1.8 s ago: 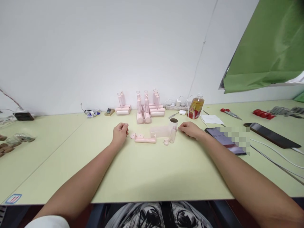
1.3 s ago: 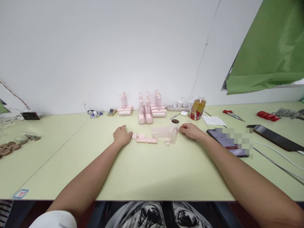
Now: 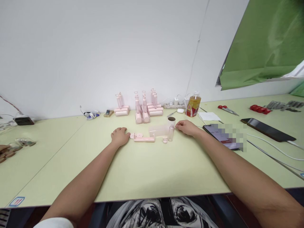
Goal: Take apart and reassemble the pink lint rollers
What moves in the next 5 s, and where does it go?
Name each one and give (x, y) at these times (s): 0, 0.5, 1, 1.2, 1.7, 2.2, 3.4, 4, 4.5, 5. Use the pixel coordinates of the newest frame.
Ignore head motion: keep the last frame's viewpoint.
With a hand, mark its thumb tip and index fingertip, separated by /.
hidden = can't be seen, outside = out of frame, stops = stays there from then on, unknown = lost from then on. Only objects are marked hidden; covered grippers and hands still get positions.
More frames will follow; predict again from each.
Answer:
white adhesive roll: (171, 122) (171, 122) (171, 122) (171, 122) (171, 122) (171, 122) (175, 119) (180, 118) (157, 141) (158, 142)
pink round end cap: (132, 136) (132, 136) (132, 136) (132, 136) (132, 136) (132, 136) (135, 137) (130, 124) (146, 138) (147, 139)
left hand: (128, 133)/(126, 130) (129, 133)/(126, 130) (129, 133)/(127, 130) (129, 133)/(127, 130) (129, 133)/(126, 130) (129, 133)/(127, 130) (137, 140)/(139, 137) (131, 125)/(129, 120) (146, 144)/(146, 134) (147, 145)/(147, 134)
right hand: (176, 127)/(176, 129) (176, 127)/(176, 129) (175, 128)/(176, 129) (175, 128)/(176, 129) (176, 127)/(176, 129) (175, 128)/(176, 129) (172, 123)/(172, 118) (174, 123)/(177, 108) (156, 151)/(149, 133) (156, 153)/(148, 136)

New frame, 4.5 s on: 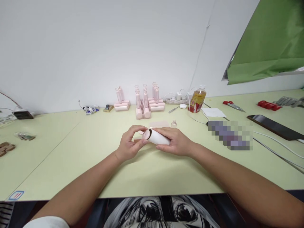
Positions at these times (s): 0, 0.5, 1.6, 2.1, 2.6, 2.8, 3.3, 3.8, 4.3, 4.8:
white adhesive roll: (158, 137) (158, 139) (159, 138) (159, 134) (161, 134) (161, 134) (162, 137) (152, 139) (153, 132) (154, 129)
pink round end cap: (146, 134) (147, 135) (148, 133) (152, 128) (155, 125) (154, 125) (157, 126) (165, 134) hidden hidden
pink round end cap: (140, 131) (140, 131) (140, 131) hidden hidden hidden (132, 131) (132, 131) (129, 124) (139, 128)
left hand: (147, 140)/(146, 130) (147, 141)/(147, 130) (150, 145)/(137, 118) (152, 148)/(150, 123) (143, 136)/(147, 130) (138, 128)/(142, 129) (133, 133)/(133, 132) (133, 133)/(133, 131) (133, 123)/(132, 122) (141, 130)/(139, 124)
right hand: (156, 148)/(150, 130) (156, 149)/(149, 132) (156, 148)/(149, 132) (157, 143)/(152, 126) (159, 137)/(157, 118) (159, 138)/(156, 120) (158, 140)/(157, 123) (160, 136)/(174, 140) (162, 132)/(169, 142) (163, 129)/(168, 139)

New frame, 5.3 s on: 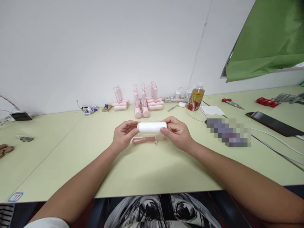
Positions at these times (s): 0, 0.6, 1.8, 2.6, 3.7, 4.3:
white adhesive roll: (152, 128) (151, 128) (144, 127) (131, 125) stops
pink round end cap: hidden (166, 128) (156, 132) hidden hidden hidden
pink round end cap: (138, 127) (138, 127) (133, 121) (130, 118) stops
left hand: (139, 130)/(137, 124) (139, 129)/(137, 124) (135, 125)/(135, 117) (132, 127)/(130, 116) (147, 142)/(149, 138) (145, 140)/(147, 141)
right hand: (161, 128)/(168, 138) (160, 130)/(170, 138) (155, 135)/(155, 142) (155, 143)/(150, 141) (173, 121)/(170, 112) (167, 128)/(163, 128)

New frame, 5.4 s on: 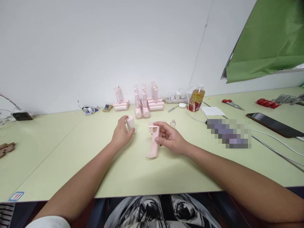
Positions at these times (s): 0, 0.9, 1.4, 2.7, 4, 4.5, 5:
white adhesive roll: (131, 125) (138, 125) (138, 127) (148, 144) (144, 142) (143, 143) (143, 145)
pink round end cap: (129, 118) (138, 120) (138, 117) (150, 130) hidden hidden hidden
pink roller frame: (154, 142) (154, 141) (155, 139) (156, 147) (152, 149) (151, 150) (150, 153)
left hand: (133, 128)/(128, 116) (140, 128)/(137, 119) (141, 130)/(136, 116) (149, 145)/(153, 127) (144, 152)/(154, 138) (144, 152)/(154, 139) (143, 155)/(154, 143)
right hand: (156, 139)/(153, 126) (156, 137)/(153, 125) (156, 136)/(154, 124) (154, 132)/(152, 132) (149, 136)/(150, 145) (148, 138)/(149, 146) (148, 143)/(149, 148)

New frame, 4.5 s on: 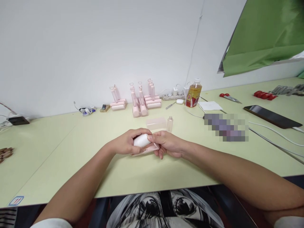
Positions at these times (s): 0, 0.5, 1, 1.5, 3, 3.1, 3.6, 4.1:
white adhesive roll: (141, 141) (141, 143) (139, 139) (140, 140) (130, 131) (130, 131) (133, 133) (134, 134)
pink roller frame: (150, 148) (149, 151) (145, 146) (145, 145) (137, 132) (137, 132) (139, 134) (140, 135)
clear roller handle: (170, 125) (170, 125) (170, 125) (170, 125) (155, 133) (155, 133) (153, 134) (154, 135)
left hand: (142, 151)/(152, 137) (141, 154)/(152, 141) (141, 148)/(148, 128) (141, 148)/(149, 129) (133, 126)/(135, 116) (134, 127)/(135, 116) (136, 128)/(137, 118) (141, 133)/(139, 120)
right hand: (146, 137)/(147, 144) (146, 141)/(148, 147) (146, 143)/(150, 137) (149, 138)/(149, 131) (156, 138)/(152, 131) (157, 137)/(153, 133) (156, 138)/(152, 134) (156, 139)/(151, 135)

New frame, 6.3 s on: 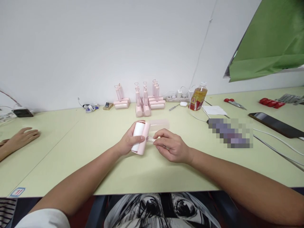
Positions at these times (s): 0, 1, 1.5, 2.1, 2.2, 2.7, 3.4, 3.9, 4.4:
white adhesive roll: (138, 136) (132, 129) (135, 132) (137, 133) (137, 133) (134, 126) (147, 116) (152, 124) (155, 127)
pink roller frame: (144, 139) (139, 129) (141, 132) (143, 133) (143, 133) (143, 128) (144, 123) (148, 129) (150, 131)
clear roller handle: (158, 141) (154, 128) (155, 133) (157, 133) (157, 133) (157, 130) (136, 139) (141, 133) (143, 135)
pink loop cap: hidden (172, 128) (171, 135) (174, 136) (174, 136) (175, 132) (130, 151) hidden hidden
left hand: (145, 137)/(145, 123) (139, 128)/(137, 118) (142, 130)/(139, 119) (144, 132)/(141, 119) (144, 132)/(141, 120) (134, 122)/(148, 121) (145, 129)/(143, 130) (145, 135)/(147, 133) (147, 137)/(148, 135)
right hand: (159, 146)/(154, 147) (168, 127)/(173, 125) (164, 125)/(159, 129) (173, 115)/(163, 128) (173, 115)/(164, 129) (175, 111)/(164, 122) (165, 123)/(163, 116) (168, 119)/(165, 117) (162, 123)/(159, 117)

